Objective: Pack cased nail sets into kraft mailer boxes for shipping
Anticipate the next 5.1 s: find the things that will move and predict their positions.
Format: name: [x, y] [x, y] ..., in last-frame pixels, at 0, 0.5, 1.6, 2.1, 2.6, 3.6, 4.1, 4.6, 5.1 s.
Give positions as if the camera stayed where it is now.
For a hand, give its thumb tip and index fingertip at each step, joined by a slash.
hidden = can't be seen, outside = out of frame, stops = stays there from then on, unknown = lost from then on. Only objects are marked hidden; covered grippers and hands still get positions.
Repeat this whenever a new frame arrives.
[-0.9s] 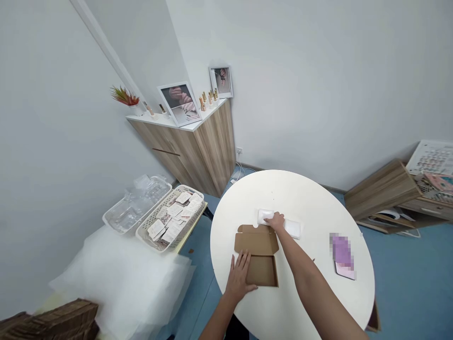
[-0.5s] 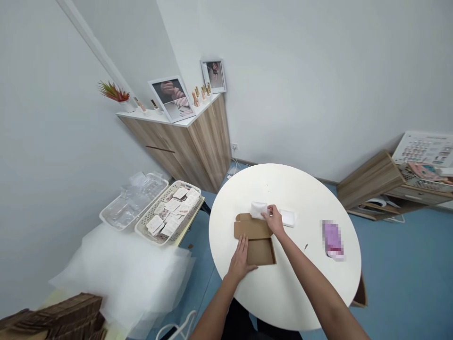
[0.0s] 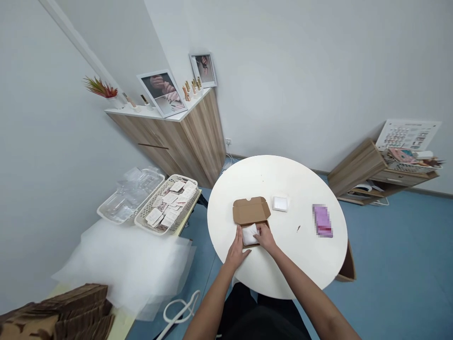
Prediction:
kraft mailer box: [252, 228] [252, 228] [252, 228] [252, 228] [252, 228] [255, 228] [258, 233] [259, 237] [258, 242]
white foam-wrapped nail case: [280, 203] [280, 203] [273, 195] [262, 238] [262, 236] [263, 235] [263, 235] hidden hidden
left hand: [250, 248]/[240, 227] [250, 246]/[252, 230] [255, 247]/[257, 234] [253, 253]/[254, 235] [259, 248]/[258, 231] [240, 209]/[240, 210] [242, 218]/[241, 209] [242, 252]/[249, 234] [250, 259]/[249, 240]
right hand: [256, 235]/[257, 230] [260, 227]/[260, 228] [275, 199]/[275, 196] [265, 236]/[260, 232] [261, 247]/[257, 233] [269, 205]/[267, 209] [272, 215]/[269, 216] [280, 247]/[269, 234] [277, 258]/[270, 240]

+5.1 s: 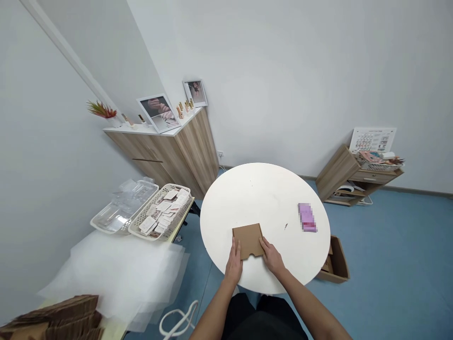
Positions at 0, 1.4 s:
kraft mailer box: [248, 241] [247, 228]
left hand: [241, 258]/[240, 239] [235, 231]/[233, 218]
right hand: [267, 254]/[260, 238] [265, 230]/[260, 220]

